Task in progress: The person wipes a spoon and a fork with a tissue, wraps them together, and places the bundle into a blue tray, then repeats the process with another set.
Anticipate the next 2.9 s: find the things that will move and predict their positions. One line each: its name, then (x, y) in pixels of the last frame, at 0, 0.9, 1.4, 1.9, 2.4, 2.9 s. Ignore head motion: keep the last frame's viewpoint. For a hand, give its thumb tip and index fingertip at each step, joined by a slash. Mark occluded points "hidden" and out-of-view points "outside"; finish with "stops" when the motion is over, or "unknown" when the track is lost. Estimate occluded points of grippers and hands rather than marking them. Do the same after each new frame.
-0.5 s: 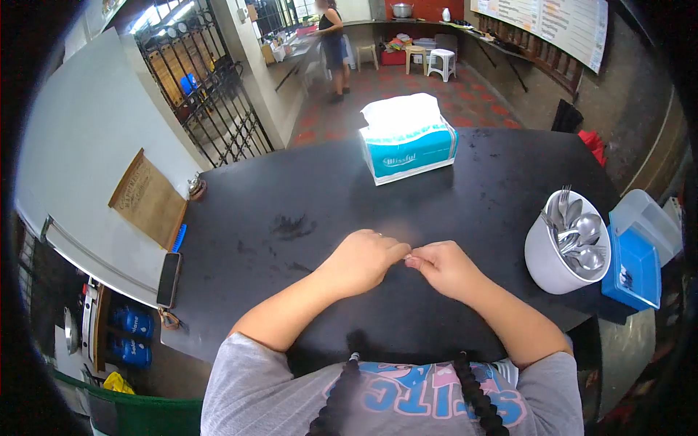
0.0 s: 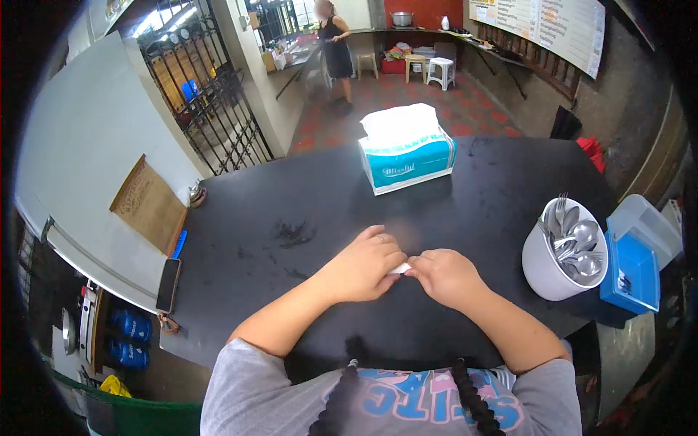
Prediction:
tissue-wrapped cutlery bundle: (400, 268) hidden hidden (404, 252) (581, 285) (620, 256)
left hand: (392, 273)/(404, 260) (394, 262)/(405, 256) (392, 265)/(400, 258) (391, 257)/(403, 244) (401, 259)/(407, 234) (369, 265)/(384, 253)
right hand: (410, 268)/(412, 263) (408, 262)/(407, 268) (410, 262)/(410, 263) (412, 257)/(412, 258) (605, 284)/(598, 273) (625, 257)/(624, 254)

